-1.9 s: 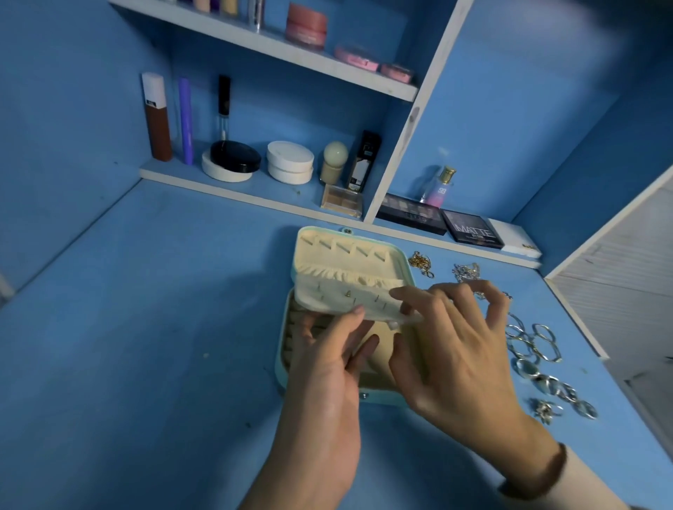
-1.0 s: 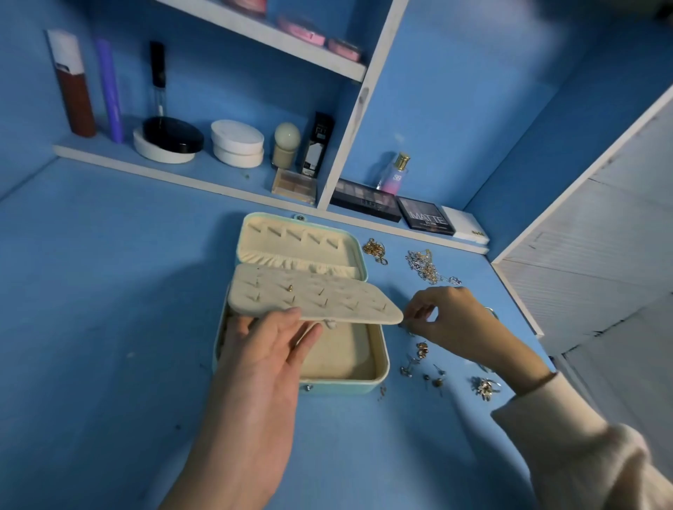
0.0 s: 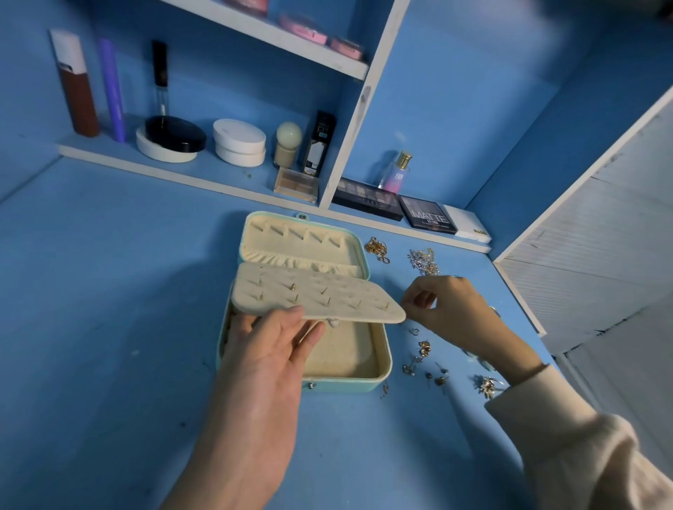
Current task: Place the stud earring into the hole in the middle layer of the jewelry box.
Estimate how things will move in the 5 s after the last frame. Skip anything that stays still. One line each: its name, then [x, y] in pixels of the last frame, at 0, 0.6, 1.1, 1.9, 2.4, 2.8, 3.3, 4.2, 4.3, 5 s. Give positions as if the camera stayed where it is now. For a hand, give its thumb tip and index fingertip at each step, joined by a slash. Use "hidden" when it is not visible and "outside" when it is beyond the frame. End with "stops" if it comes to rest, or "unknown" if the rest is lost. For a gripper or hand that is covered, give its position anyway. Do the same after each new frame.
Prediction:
tiny earring back: hidden hidden hidden hidden [391, 266] [331, 288] [322, 286] [321, 293] stops
left hand: [301, 307]/[290, 272] [300, 310]/[288, 282] [293, 307]/[301, 286] [293, 305]/[304, 282] [296, 307]/[305, 283] [299, 313]/[301, 285] [295, 311]/[293, 274] [296, 314]/[298, 279] stops
right hand: [403, 307]/[400, 309] [397, 289]/[392, 292] [392, 310]/[369, 299] [371, 313]/[365, 308] [388, 270]/[394, 269] [338, 298]/[330, 281] [327, 300]/[317, 280] [323, 295]/[309, 288] [323, 296]/[316, 286] [324, 294]/[307, 294]

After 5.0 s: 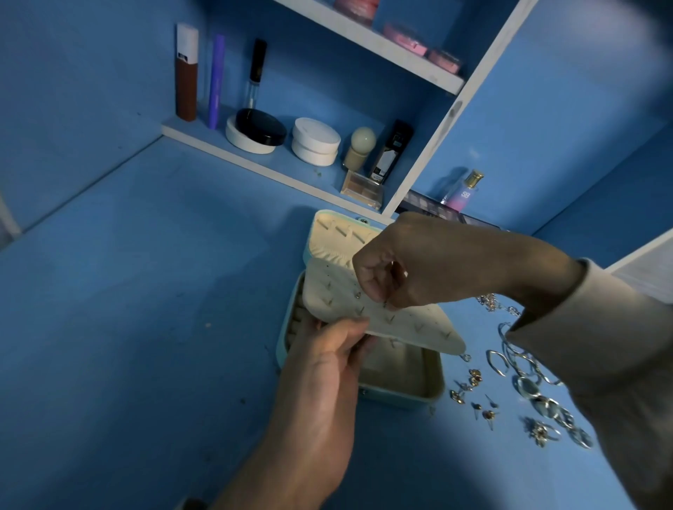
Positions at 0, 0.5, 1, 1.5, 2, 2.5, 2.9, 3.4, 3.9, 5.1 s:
left hand: [371, 322]/[371, 280] [369, 319]/[361, 275] [370, 318]/[362, 272] [371, 319]/[360, 273] [372, 320]/[358, 274] [369, 321]/[356, 275] [371, 321]/[357, 272] stops
right hand: [389, 302]/[376, 300] [387, 295]/[371, 292] [390, 291]/[350, 267] [392, 291]/[353, 250] [390, 295]/[360, 235] [392, 297]/[362, 227] [391, 295]/[356, 228] [390, 304]/[370, 236] [392, 304]/[381, 217] [389, 304]/[362, 233]

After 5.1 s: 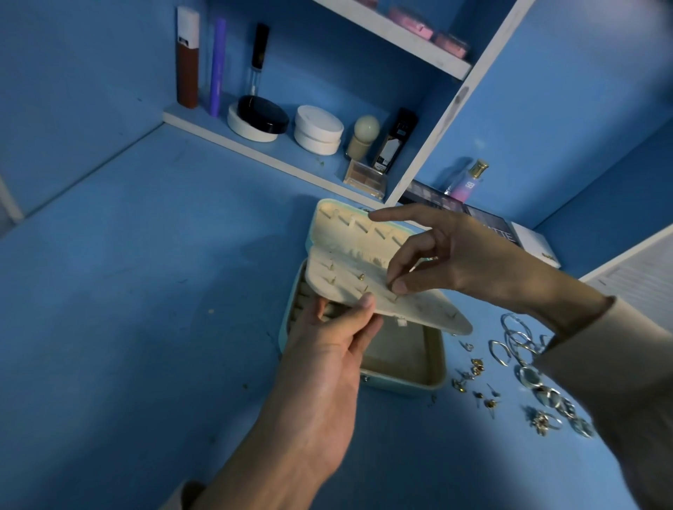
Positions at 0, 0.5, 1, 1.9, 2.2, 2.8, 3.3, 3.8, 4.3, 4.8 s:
tiny earring back: [390, 286] [392, 282] [394, 280] [409, 287] [404, 287] [388, 287] [387, 292] stops
left hand: [377, 302]/[361, 254] [379, 302]/[361, 256] [377, 300]/[362, 258] [384, 294]/[401, 275] [378, 298]/[390, 281] [371, 302]/[384, 284] [369, 305]/[379, 286] [369, 303]/[378, 283] [371, 303]/[380, 282] [368, 306]/[372, 288]
right hand: [392, 292]/[366, 220] [398, 287]/[385, 208] [400, 283]/[389, 200] [411, 287]/[420, 213] [406, 291]/[414, 211] [391, 288]/[390, 204] [388, 290]/[377, 203] [393, 290]/[385, 199] [390, 289]/[383, 287] [392, 293]/[383, 290]

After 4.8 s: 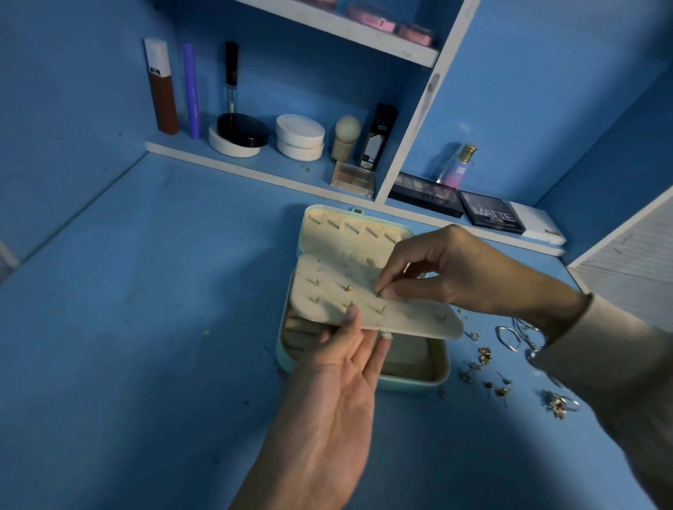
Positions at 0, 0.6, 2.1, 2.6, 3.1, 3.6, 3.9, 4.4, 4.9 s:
cream earring panel of the jewelry box: [373, 297] [372, 298] [382, 226] [381, 225] [382, 227] [384, 229] [386, 239] [379, 289] [376, 292]
left hand: [356, 310]/[363, 290] [356, 313]/[358, 289] [374, 258]/[375, 237] [373, 258]/[375, 236] [381, 251]/[395, 235] [388, 246]/[402, 234] [383, 226]/[406, 236] [372, 289]/[372, 286] [366, 297]/[359, 295]
right hand: [384, 293]/[374, 290] [379, 293]/[372, 291] [421, 191]/[420, 188] [419, 188]/[420, 185] [419, 190]/[421, 186] [422, 199]/[423, 196] [427, 222]/[425, 220] [425, 266]/[416, 265] [387, 285]/[381, 281]

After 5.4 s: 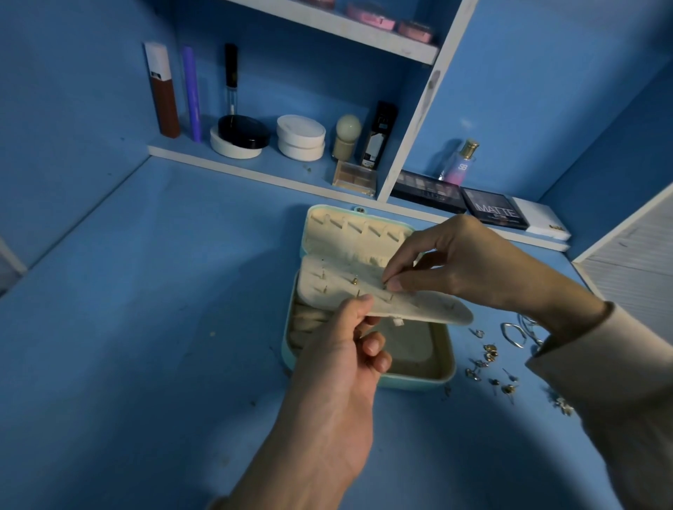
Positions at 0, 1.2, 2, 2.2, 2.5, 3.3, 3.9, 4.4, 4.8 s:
left hand: [372, 296]/[362, 298] [375, 304]/[359, 312] [372, 301]/[360, 300] [371, 302]/[358, 306] [370, 304]/[356, 309] [368, 298]/[360, 309] [373, 286]/[375, 283] [378, 297]/[368, 300] [375, 299]/[364, 294]
right hand: [389, 286]/[379, 282] [386, 290]/[375, 289] [385, 285]/[377, 285] [387, 287]/[380, 287] [389, 287]/[383, 290] [391, 284]/[377, 278] [408, 271]/[394, 271] [387, 282]/[381, 284] [389, 280]/[382, 281]

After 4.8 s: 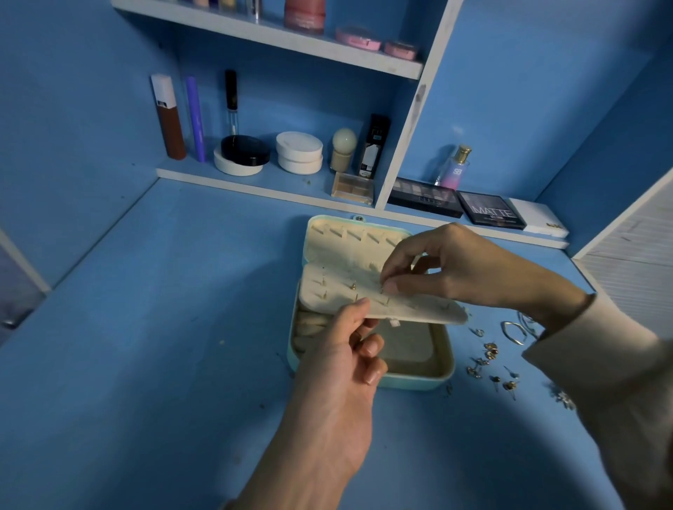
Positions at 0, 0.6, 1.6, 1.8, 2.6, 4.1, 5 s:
left hand: [373, 302]/[362, 298] [369, 306]/[359, 305] [368, 305]/[358, 309] [369, 305]/[358, 308] [370, 305]/[359, 311] stops

